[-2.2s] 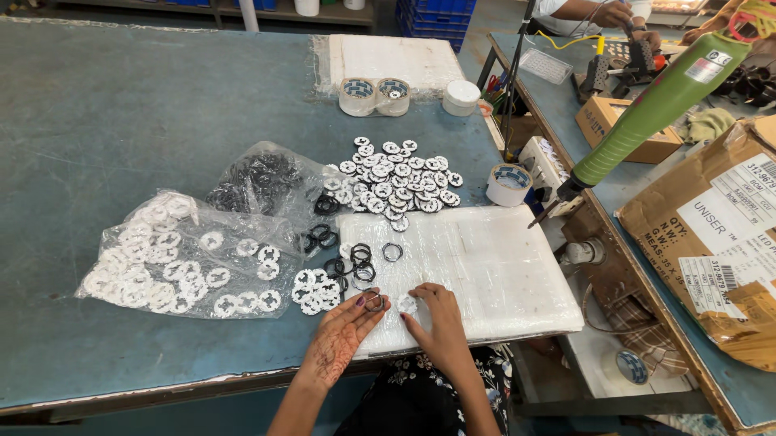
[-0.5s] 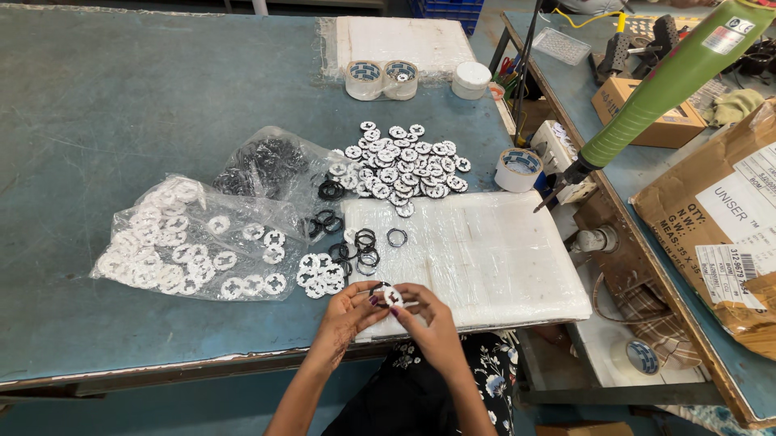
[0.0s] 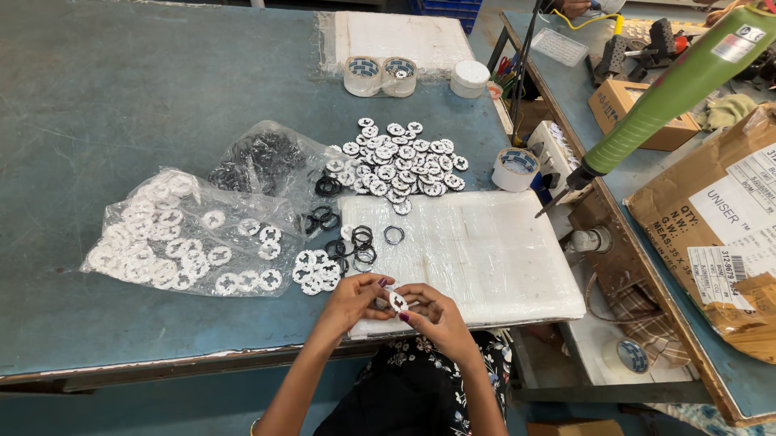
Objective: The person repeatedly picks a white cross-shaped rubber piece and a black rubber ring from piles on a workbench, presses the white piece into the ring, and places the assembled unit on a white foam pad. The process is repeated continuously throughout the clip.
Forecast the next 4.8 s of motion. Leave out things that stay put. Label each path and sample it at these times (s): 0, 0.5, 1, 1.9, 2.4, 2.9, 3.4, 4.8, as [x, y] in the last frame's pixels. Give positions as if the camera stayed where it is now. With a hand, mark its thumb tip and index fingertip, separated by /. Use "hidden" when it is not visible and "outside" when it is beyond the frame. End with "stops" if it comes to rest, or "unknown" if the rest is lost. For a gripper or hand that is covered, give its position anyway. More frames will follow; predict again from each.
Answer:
white disc with cross cutout: [398, 302] [410, 286] [405, 294] [396, 302] stops
left hand: [382, 284]/[392, 281] [383, 297]/[392, 284] [385, 289]/[393, 282] [384, 296]/[394, 290] [383, 296]/[395, 291] [390, 306]/[398, 292] stops
right hand: [401, 316]/[395, 293] [410, 299]/[411, 272] [406, 310]/[406, 281] [401, 321]/[393, 288] [402, 321]/[389, 289] [404, 319]/[392, 287] [402, 303]/[402, 291] [400, 303]/[401, 296]

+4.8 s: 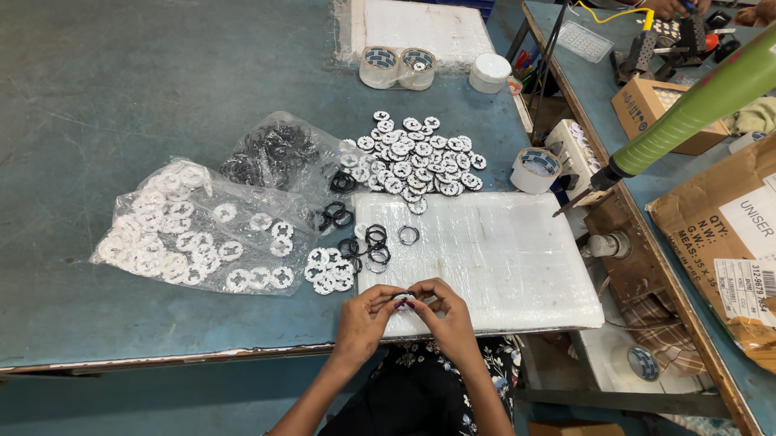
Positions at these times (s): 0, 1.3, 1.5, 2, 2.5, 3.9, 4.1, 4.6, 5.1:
black rubber ring: [404, 299] [411, 291] [408, 293] [413, 292] [417, 282] hidden hidden hidden hidden
white disc with cross cutout: [404, 299] [411, 293] [408, 295] [413, 294] [417, 282] hidden hidden hidden hidden
left hand: [398, 302]/[402, 292] [402, 300]/[401, 289] [398, 302]/[400, 293] [405, 298]/[404, 289] [402, 290]/[400, 280] [400, 288]/[402, 277] [401, 287]/[404, 277] [405, 284]/[406, 274] [401, 282]/[402, 271]
right hand: [410, 303]/[411, 295] [419, 293]/[420, 292] [416, 297]/[419, 296] [420, 295]/[422, 294] [419, 286]/[419, 280] [535, 360]/[522, 351] [502, 348]/[492, 339] [554, 376]/[521, 357] [402, 234]/[417, 213]

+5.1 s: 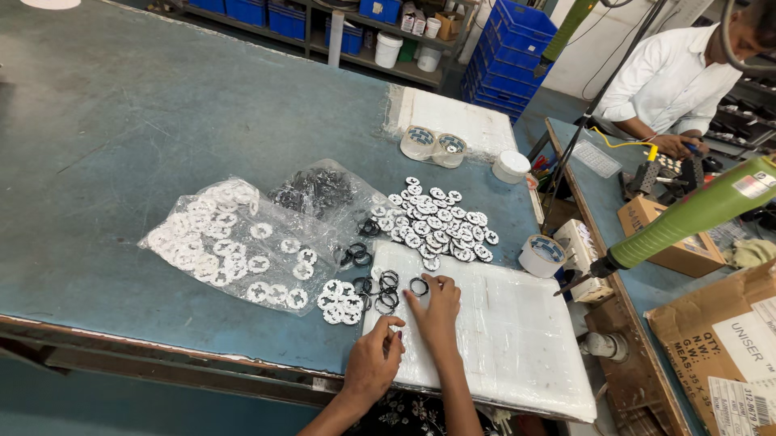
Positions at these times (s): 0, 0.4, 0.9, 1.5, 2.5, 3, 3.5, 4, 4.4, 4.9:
black rubber ring: [418, 287] [415, 300] [396, 319] [397, 319] [407, 326] [410, 329] [417, 335] [418, 336] [418, 342] [433, 342]
white disc with cross cutout: [378, 274] [378, 274] [378, 274] [427, 250] [445, 326] [429, 331] [420, 335] [418, 335] [420, 344] [433, 345]
left hand: [399, 336]/[402, 325] [399, 324]/[391, 301] [398, 315]/[405, 305] [391, 312]/[405, 304] [389, 310]/[415, 314] [398, 313]/[420, 316] [409, 330]/[429, 326] [417, 334]/[429, 325] [414, 347]/[423, 314] [425, 343]/[425, 341]
right hand: [408, 291]/[426, 274] [423, 300]/[414, 308] [384, 286]/[376, 266] [428, 252]/[426, 242] [452, 345]/[447, 313] [422, 347]/[438, 324] [417, 352]/[427, 323] [416, 352]/[429, 327] [431, 341]/[425, 332] [443, 340]/[440, 334]

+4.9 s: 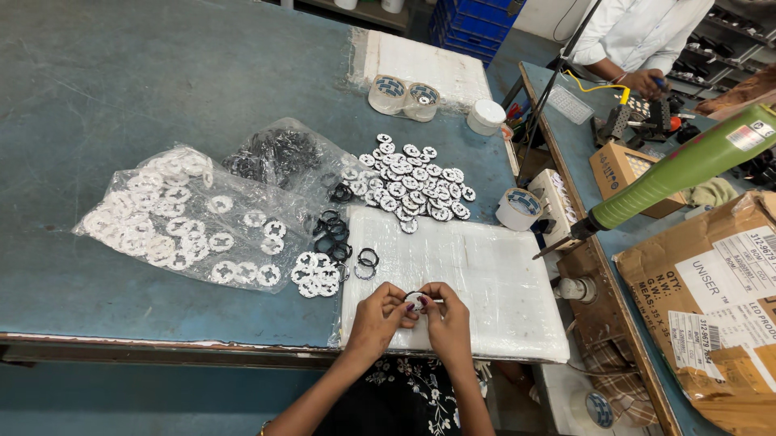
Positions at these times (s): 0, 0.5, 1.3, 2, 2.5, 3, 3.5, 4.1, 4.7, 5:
black rubber ring: [415, 302] [413, 307] [430, 242] hidden hidden hidden hidden hidden hidden hidden
white disc with cross cutout: [415, 304] [413, 310] [428, 241] hidden hidden hidden hidden hidden hidden hidden
black rubber ring: [367, 257] [367, 257] [367, 257] [372, 261] [403, 283] stops
white disc with cross cutout: hidden hidden hidden hidden hidden [335, 276] [339, 274] [344, 271] [439, 292] [436, 294]
left hand: [407, 303]/[407, 301] [408, 309]/[405, 305] [411, 303]/[403, 280] [408, 313]/[414, 311] [398, 283]/[396, 264] [398, 273]/[403, 262] [386, 269]/[411, 266] [396, 278]/[400, 270] [395, 280]/[408, 282] [392, 278]/[405, 279]
right hand: [424, 299]/[421, 293] [422, 314]/[422, 308] [431, 237]/[425, 236] [372, 271]/[371, 248] [413, 274]/[402, 270] [334, 289]/[330, 267] [337, 278]/[331, 260] [338, 276]/[345, 254] [431, 290]/[445, 286] [432, 306]/[444, 298]

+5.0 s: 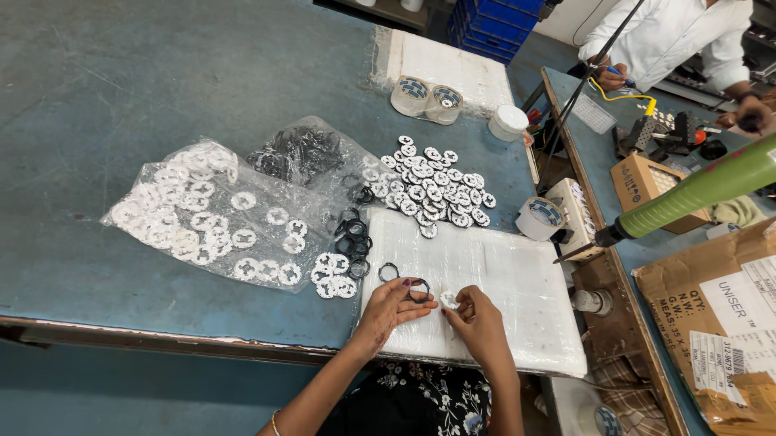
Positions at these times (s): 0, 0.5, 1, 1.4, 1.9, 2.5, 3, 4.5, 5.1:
white disc with cross cutout: [450, 299] [449, 300] [422, 301] [426, 296] [421, 297] [446, 301] [418, 305] [422, 304] [424, 302]
left hand: [406, 281]/[419, 282] [419, 305]/[416, 278] [422, 310]/[427, 288] [418, 307]/[428, 291] [407, 286]/[419, 280] [401, 280]/[418, 282] [399, 279]/[423, 289] [415, 303]/[418, 295] [416, 304]/[415, 303]
right hand: [445, 311]/[457, 303] [448, 312]/[457, 291] [431, 296]/[427, 285] [435, 300]/[429, 289] [423, 296]/[421, 309] [437, 313]/[453, 290] [412, 317]/[423, 294] [430, 304]/[427, 298] [429, 307]/[429, 296]

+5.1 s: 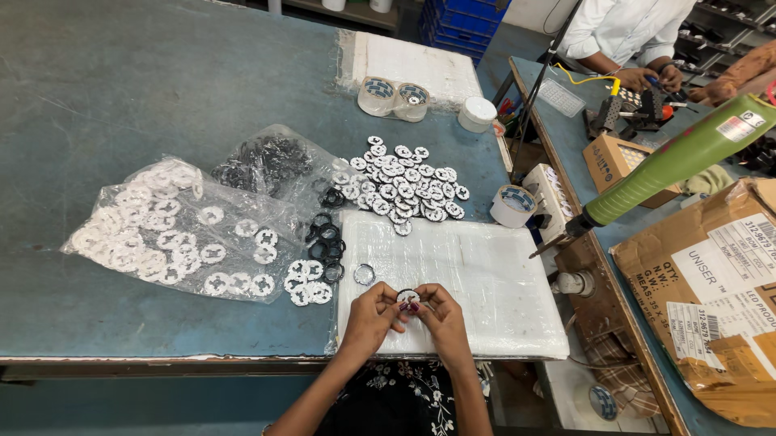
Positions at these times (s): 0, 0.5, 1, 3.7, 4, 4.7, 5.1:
black rubber ring: [364, 274] [364, 274] [364, 274] [364, 274] [364, 274] [384, 292] [395, 284]
right hand: [414, 304]/[413, 294] [411, 311]/[411, 307] [410, 307]/[410, 303] [365, 285]/[374, 261] [356, 293]/[366, 256] [383, 279]/[390, 283] [405, 275]/[407, 278]

